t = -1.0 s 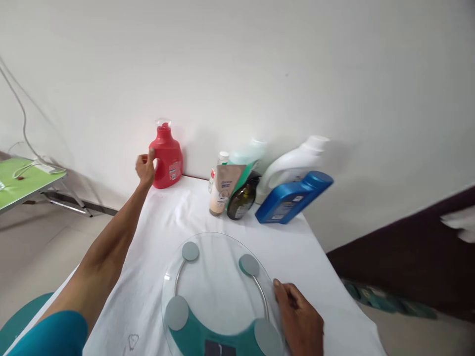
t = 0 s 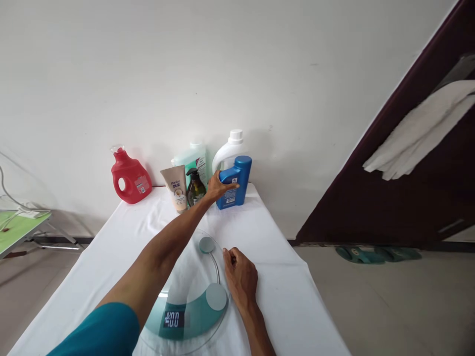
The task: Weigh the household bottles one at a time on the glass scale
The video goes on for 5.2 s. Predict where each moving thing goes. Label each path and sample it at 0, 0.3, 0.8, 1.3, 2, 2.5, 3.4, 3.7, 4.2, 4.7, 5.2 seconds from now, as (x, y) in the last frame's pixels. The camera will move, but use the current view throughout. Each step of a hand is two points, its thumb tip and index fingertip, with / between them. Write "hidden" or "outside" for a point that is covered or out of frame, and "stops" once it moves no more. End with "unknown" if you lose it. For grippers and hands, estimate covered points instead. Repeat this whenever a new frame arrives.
blue plastic bottle: (233, 185) (235, 187) (207, 201) (169, 240) stops
left hand: (240, 187)/(227, 178) (241, 187)/(227, 182) (206, 212)/(194, 194) (164, 251)/(150, 238) (113, 230)/(141, 227) (126, 232)/(145, 237) stops
right hand: (226, 250)/(232, 266) (226, 249)/(232, 266) (223, 252)/(228, 265) (220, 256)/(226, 268) stops

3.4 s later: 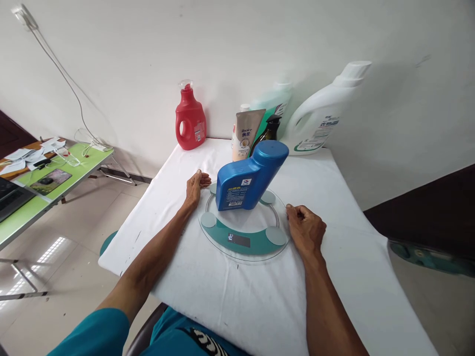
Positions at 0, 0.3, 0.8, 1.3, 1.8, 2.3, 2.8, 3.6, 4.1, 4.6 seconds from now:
blue plastic bottle: (248, 180) (248, 180) (248, 180) (248, 180) (248, 180) (248, 180) (249, 181) (207, 136) (214, 126) (215, 123)
left hand: (198, 168)/(208, 177) (199, 168)/(209, 178) (200, 168)/(209, 178) (200, 168)/(209, 178) (200, 169)/(209, 178) (200, 168)/(209, 178) (244, 192)/(225, 161) (210, 135)/(199, 132) (217, 124)/(208, 127) (217, 126)/(207, 126)

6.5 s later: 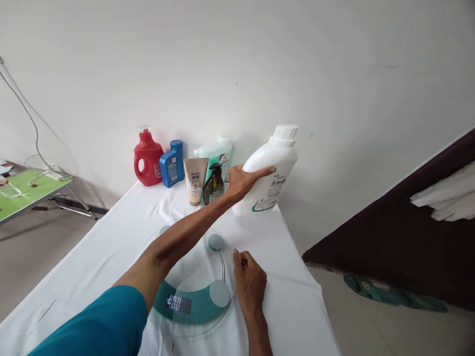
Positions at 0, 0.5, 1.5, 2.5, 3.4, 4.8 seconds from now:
large white detergent jug: (266, 174) (195, 194) (192, 212) stops
left hand: (274, 169)/(262, 170) (180, 202)/(170, 198) (139, 210)/(153, 211) (144, 216)/(153, 227) stops
right hand: (236, 250)/(238, 268) (232, 253)/(235, 264) (228, 255)/(232, 268) stops

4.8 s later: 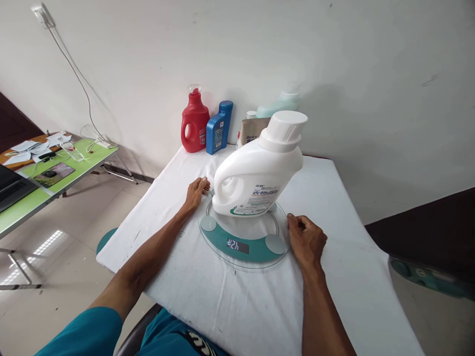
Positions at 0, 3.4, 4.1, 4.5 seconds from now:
large white detergent jug: (256, 172) (192, 132) stops
beige squeeze tube: (252, 129) (252, 129) (250, 141) (250, 141)
left hand: (206, 177)/(208, 188) (179, 119)/(175, 135) (258, 150)/(249, 143) (257, 150)/(251, 148)

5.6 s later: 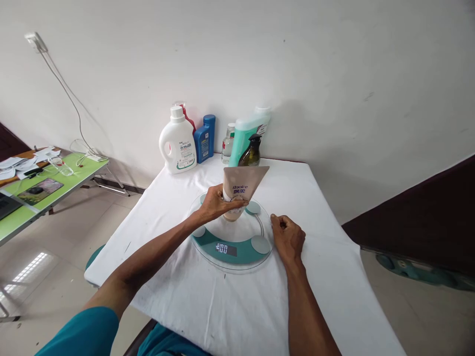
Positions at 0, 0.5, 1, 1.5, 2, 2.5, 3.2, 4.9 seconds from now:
beige squeeze tube: (239, 191) (239, 190) (239, 190) (239, 190) (239, 190) (239, 190) (239, 190) (235, 182)
left hand: (248, 203)/(242, 198) (194, 180)/(203, 186) (188, 181)/(198, 188) (190, 182)/(199, 190) (191, 182)/(199, 190) (192, 183)/(199, 190) (192, 183)/(200, 190) (241, 207)/(237, 196)

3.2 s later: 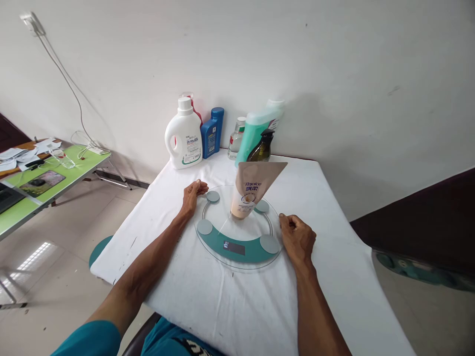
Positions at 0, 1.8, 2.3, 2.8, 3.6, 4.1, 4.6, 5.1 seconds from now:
beige squeeze tube: (251, 189) (245, 179) (178, 156) (182, 153) stops
dark green pump bottle: (260, 151) (260, 151) (260, 151) (260, 151) (260, 151) (261, 156) (260, 158) (248, 174)
left hand: (199, 179)/(206, 187) (252, 206)/(247, 193) (188, 170)/(183, 165) (189, 169)/(183, 164) (235, 160)/(230, 152) (269, 163)/(254, 155) (269, 164)/(258, 156) (261, 185)/(251, 169)

